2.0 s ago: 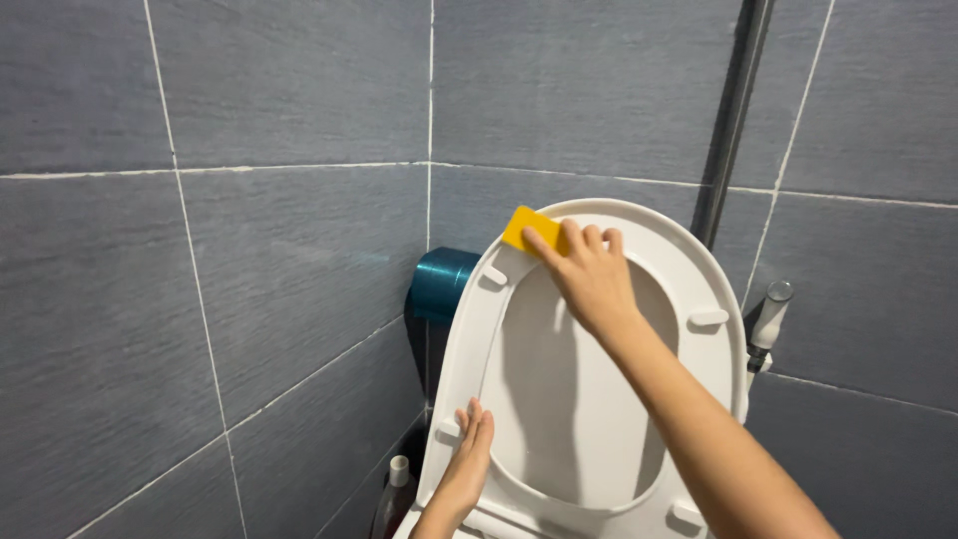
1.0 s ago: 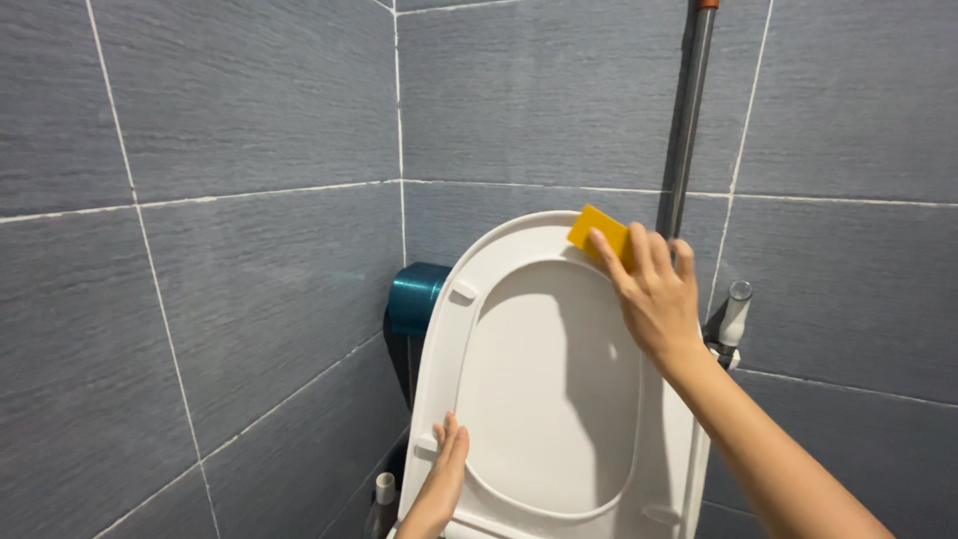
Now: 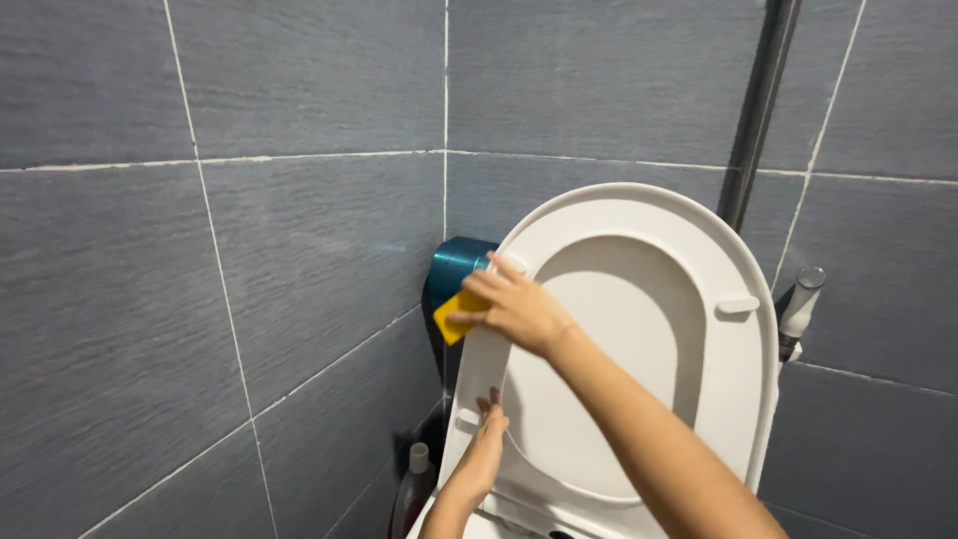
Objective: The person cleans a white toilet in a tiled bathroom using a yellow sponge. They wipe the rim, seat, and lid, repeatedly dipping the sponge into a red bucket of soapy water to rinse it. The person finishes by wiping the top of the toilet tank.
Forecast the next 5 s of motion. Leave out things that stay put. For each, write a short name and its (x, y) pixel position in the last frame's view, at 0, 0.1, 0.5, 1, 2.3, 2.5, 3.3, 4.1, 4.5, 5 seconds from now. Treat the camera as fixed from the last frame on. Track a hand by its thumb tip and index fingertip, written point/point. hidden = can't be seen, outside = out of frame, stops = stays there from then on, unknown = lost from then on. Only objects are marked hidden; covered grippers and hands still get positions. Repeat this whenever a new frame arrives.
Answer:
yellow scrub brush: (461, 314) (477, 288) (549, 206) (714, 214) (755, 445) (746, 493) (768, 396) (755, 434) (757, 427) outside
left hand: (500, 416)/(492, 393) (498, 417)/(492, 394) (496, 414)/(488, 392) (498, 417)/(491, 396) (527, 447)/(530, 446) (540, 449)/(544, 445) (539, 498)/(542, 491) outside outside outside
right hand: (495, 317)/(449, 320) (508, 294)/(462, 291) (590, 224)/(537, 203) (721, 256)/(712, 203) (794, 492)/(756, 438) (781, 535)/(744, 487) (791, 438)/(767, 384) (790, 477)/(753, 429) (784, 473)/(752, 424) outside/(644, 520)

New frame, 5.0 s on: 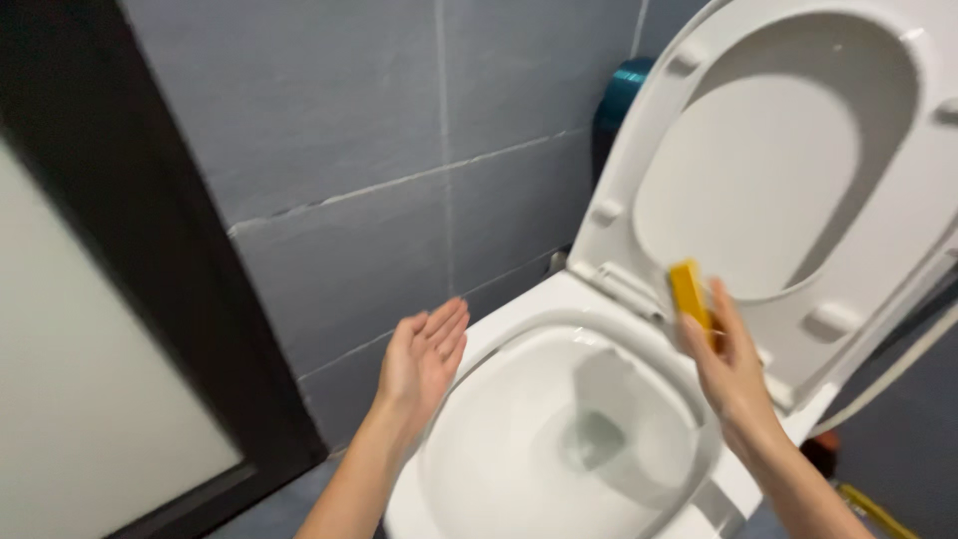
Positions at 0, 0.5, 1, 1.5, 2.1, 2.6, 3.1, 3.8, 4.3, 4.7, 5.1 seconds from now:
yellow scrub brush: (690, 302) (291, 417) outside outside outside (840, 509) (813, 447) (784, 475) (807, 444) (832, 437) (910, 352)
left hand: (422, 317)/(457, 302) (144, 462)/(208, 411) outside outside outside (772, 415)/(789, 385) (796, 421)/(788, 386) (773, 421)/(772, 385) (747, 421)/(759, 384) (763, 422)/(780, 387) (790, 397)/(783, 366)
right hand: (687, 320)/(713, 285) (308, 412)/(277, 406) outside outside outside outside/(847, 490) (792, 465)/(838, 429) (760, 485)/(814, 463) (787, 447)/(829, 441) (821, 444)/(864, 426) (900, 365)/(894, 348)

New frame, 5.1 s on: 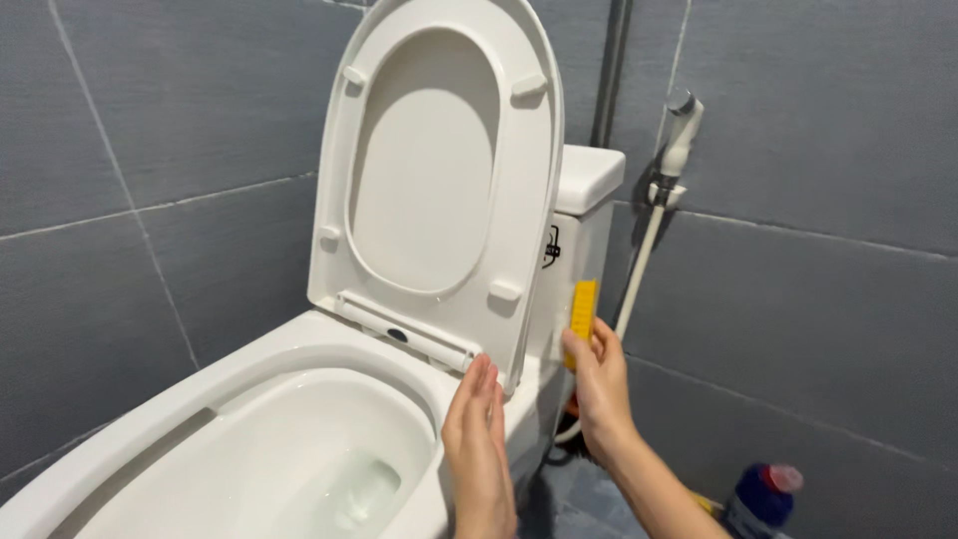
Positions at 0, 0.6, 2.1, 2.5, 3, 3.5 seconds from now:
yellow scrub brush: (579, 320) (536, 279) (433, 364) (413, 396) (329, 469) (444, 369)
white toilet seat and lid: (430, 172) (430, 172) (237, 415) (291, 474) stops
left hand: (471, 386)/(480, 359) (464, 228)/(431, 209) (281, 481)/(376, 525) (102, 443)/(143, 397) (81, 517)/(103, 481) (98, 523)/(127, 484)
right hand: (569, 332)/(576, 320) (537, 291)/(532, 262) (438, 383)/(428, 360) (416, 417)/(410, 386) (349, 509)/(318, 467) (447, 403)/(435, 358)

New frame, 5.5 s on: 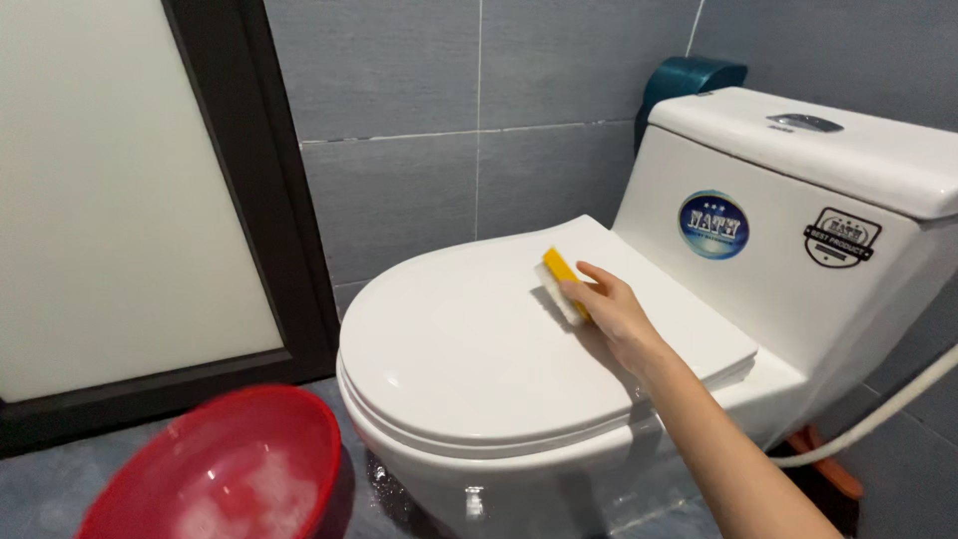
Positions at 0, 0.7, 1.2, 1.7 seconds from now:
yellow scrub brush: (564, 286) (580, 269) (607, 279) (601, 282)
red plastic basin: (217, 479) (173, 212) (360, 163) (435, 148)
left hand: (187, 517)/(190, 515) (86, 271)/(79, 280) (270, 193)/(257, 197) (340, 168)/(330, 169)
right hand: (561, 284)/(577, 267) (578, 260)/(584, 257) (608, 271)/(616, 262) (603, 278)/(615, 262)

